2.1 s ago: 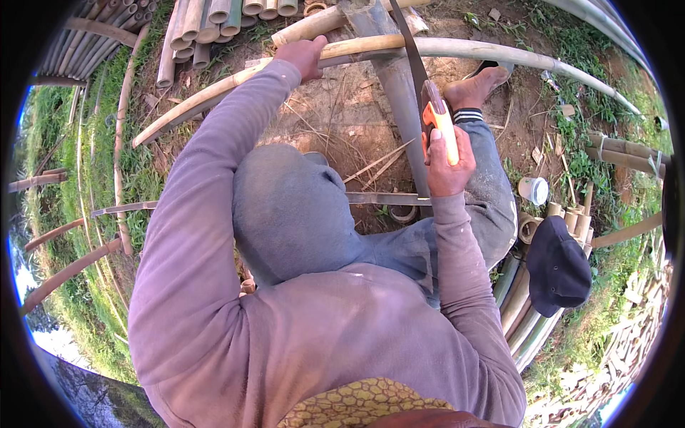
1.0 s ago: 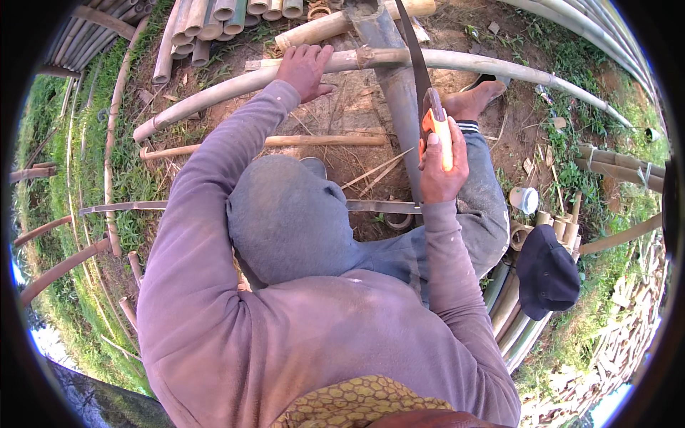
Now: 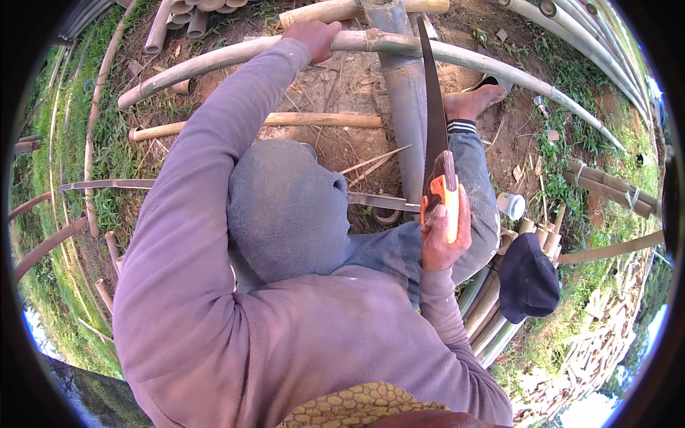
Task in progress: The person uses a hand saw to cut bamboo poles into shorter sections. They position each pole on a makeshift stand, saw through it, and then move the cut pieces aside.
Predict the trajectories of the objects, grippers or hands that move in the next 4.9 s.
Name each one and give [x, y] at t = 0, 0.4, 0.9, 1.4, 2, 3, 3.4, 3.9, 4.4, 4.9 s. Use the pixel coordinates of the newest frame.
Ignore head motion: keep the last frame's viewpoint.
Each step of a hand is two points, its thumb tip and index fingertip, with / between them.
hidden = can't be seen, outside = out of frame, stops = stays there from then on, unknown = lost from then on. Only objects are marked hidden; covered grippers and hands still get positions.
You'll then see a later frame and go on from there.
hand saw with orange handle: [438, 148] [435, 95] [434, 81] [437, 72] [444, 114] [440, 115] [443, 70] [446, 65] [448, 88] [451, 128]
long gray-green bamboo pole: [401, 44] [407, 43] [401, 42] [402, 45] [403, 47] [405, 45] [413, 42] [415, 49] [410, 48] [406, 44]
left hand: [327, 50]/[330, 33] [325, 45]/[330, 31] [325, 53]/[332, 38] [328, 54]/[335, 38] [337, 51]/[338, 39] [331, 57]/[333, 46] [338, 55]/[340, 48] [351, 56]/[355, 38] stops
right hand: [443, 202]/[457, 182] [441, 138]/[454, 124] [441, 123]/[455, 111] [443, 109]/[454, 100] [448, 167]/[463, 154] [440, 149]/[456, 137] [446, 120]/[461, 108] [450, 107]/[464, 97] [455, 130]/[466, 121] [455, 166]/[467, 152]

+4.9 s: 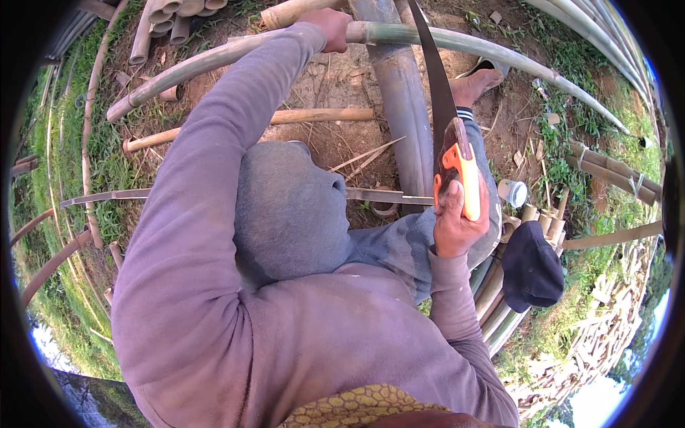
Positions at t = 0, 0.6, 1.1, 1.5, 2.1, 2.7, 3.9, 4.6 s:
hand saw with orange handle: [446, 120] [437, 58] [448, 121] [428, 46] [446, 124] [435, 59] [414, 51] [440, 92]
long gray-green bamboo pole: [396, 33] [398, 41] [396, 37] [398, 41] [400, 41] [404, 35] [518, 58] [518, 58]
short pale bamboo section: hidden hidden hidden hidden hidden hidden [198, 88] [466, 218]
left hand: [340, 46]/[341, 31] [343, 56]/[348, 37] [344, 40]/[349, 27] [345, 44]/[348, 30] [345, 50]/[351, 37] [351, 52]/[354, 35] [335, 50]/[332, 30] [436, 139]/[510, 160]
right hand: [451, 160]/[464, 145] [446, 111]/[458, 98] [456, 176]/[469, 160] [438, 86]/[450, 76] [452, 179]/[466, 162] [443, 100]/[457, 89] [393, 110]/[433, 81] [457, 302]/[487, 297]

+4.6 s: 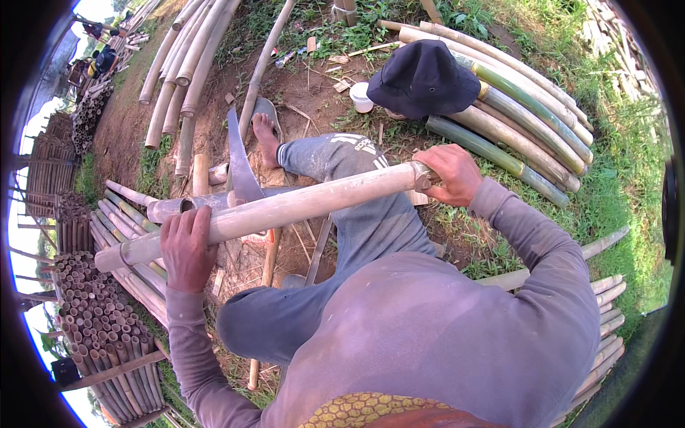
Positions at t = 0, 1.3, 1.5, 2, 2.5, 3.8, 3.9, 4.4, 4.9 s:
short pale bamboo section: [273, 211] [505, 58] [465, 50] stops
left hand: [216, 236]/[211, 205] [209, 328]/[201, 324] [173, 301]/[161, 290] [191, 365]/[146, 334] [230, 402]/[180, 367] [180, 342]/[135, 301] [181, 345]/[139, 306] [186, 319]/[147, 300] [208, 224]/[203, 212]
right hand: [421, 188]/[411, 155] [518, 59]/[523, 42] [472, 36]/[477, 19] unknown

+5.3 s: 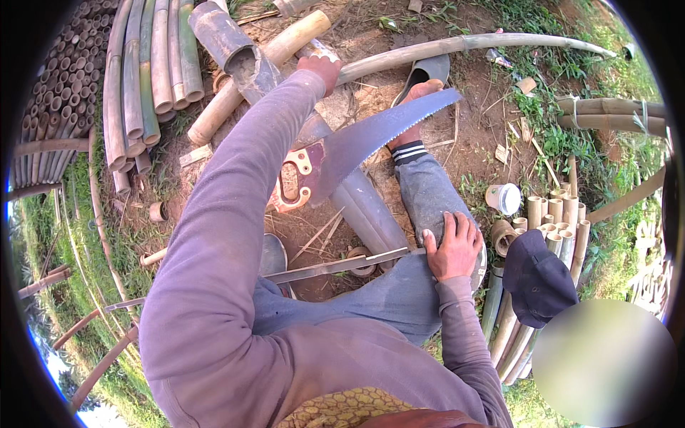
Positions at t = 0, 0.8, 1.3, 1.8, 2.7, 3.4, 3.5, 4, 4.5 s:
hand saw with orange handle: [348, 148] [348, 148] [348, 148] [335, 159] [291, 238] stops
long gray-green bamboo pole: [460, 44] [485, 32] [350, 37] [248, 152] [219, 207] [185, 182] [189, 181] [202, 183] [202, 183]
yellowish bamboo measuring strip: [155, 257] [155, 257] [155, 257] [155, 257] [155, 257] [192, 239] [197, 238] [170, 270] [152, 246]
left hand: [329, 84]/[334, 70] [323, 66]/[326, 48] [154, 144]/[150, 116] [123, 249]/[110, 242] [178, 232]/[166, 222] [226, 226]/[214, 210] [228, 229]/[220, 215] [186, 259]/[177, 259] [151, 243]/[150, 246]
right hand: [427, 236]/[448, 215] [424, 231]/[447, 212] [430, 230]/[448, 209] [303, 197]/[305, 174] [292, 205]/[279, 185] [226, 163]/[196, 148] [230, 165]/[201, 151] [264, 198]/[239, 187] [252, 218]/[248, 208]

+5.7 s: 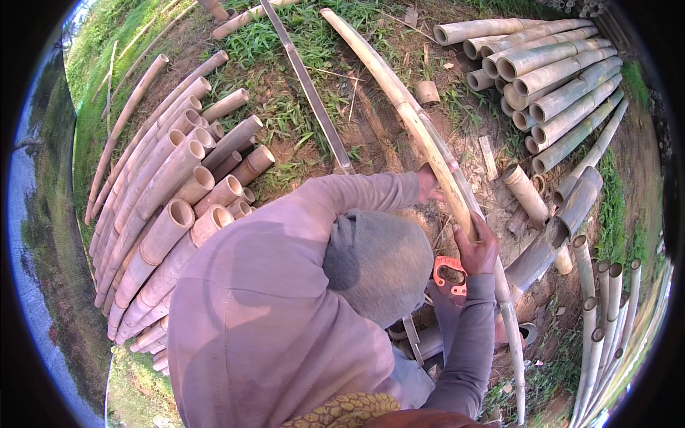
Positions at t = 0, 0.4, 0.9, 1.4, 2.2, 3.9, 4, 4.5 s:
hand saw with orange handle: [447, 305] [447, 305] [447, 305] [473, 333] [525, 373] [500, 351] [499, 351] [524, 341]
long gray-green bamboo pole: [473, 209] [499, 277] [495, 265] [499, 271] [536, 296] stops
yellowish bamboo measuring strip: [409, 116] [418, 114] [433, 130] [446, 149] [486, 198] [477, 191] stops
left hand: [456, 164]/[455, 169] [451, 169]/[449, 166] [450, 190]/[476, 181] [449, 192]/[468, 183] [493, 237]/[507, 226] [493, 241]/[504, 231] [493, 241]/[504, 231] [495, 238]/[510, 227]
right hand: [457, 227]/[471, 210] [465, 219]/[479, 204] [462, 216]/[477, 203] [449, 261]/[461, 256] [466, 357]/[481, 344] [447, 362]/[456, 364] [447, 362]/[456, 364] [476, 341]/[478, 344]

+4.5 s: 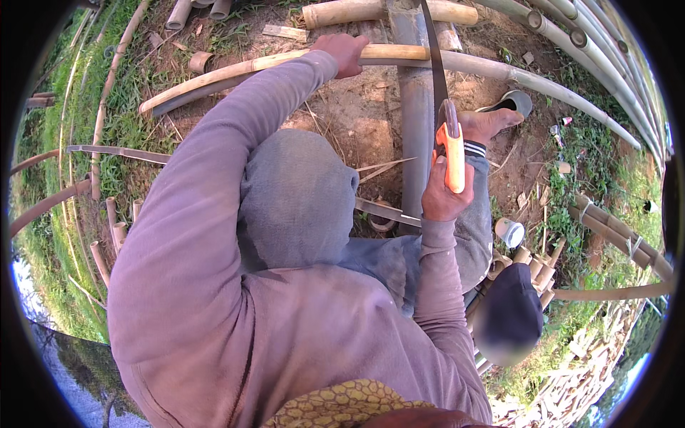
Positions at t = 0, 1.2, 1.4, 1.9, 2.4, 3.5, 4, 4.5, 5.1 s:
hand saw with orange handle: [443, 105] [437, 170] [439, 81] [460, 119] [475, 116] [468, 62] [471, 90] [471, 108] [470, 117]
long gray-green bamboo pole: [452, 61] [448, 56] [453, 56] [467, 51] [471, 51] [472, 42] [468, 42] [468, 42] [466, 47]
yellowish bamboo measuring strip: [276, 61] [273, 60] [276, 58] [290, 53] [297, 48] [299, 44] [297, 45] stops
left hand: [357, 68]/[361, 46] [355, 66]/[360, 46] [359, 62]/[362, 43] [375, 58]/[381, 37] [380, 54]/[385, 35] [382, 49]/[387, 28] [380, 47]/[383, 31] [380, 48]/[382, 33] [377, 56]/[384, 37]
right hand: [441, 160]/[446, 160] [428, 223]/[434, 219] [438, 136]/[444, 142] [447, 177]/[468, 172] [481, 172]/[496, 158] [474, 104]/[488, 92] [479, 136]/[493, 121] [476, 158]/[490, 143] [476, 170]/[490, 154]

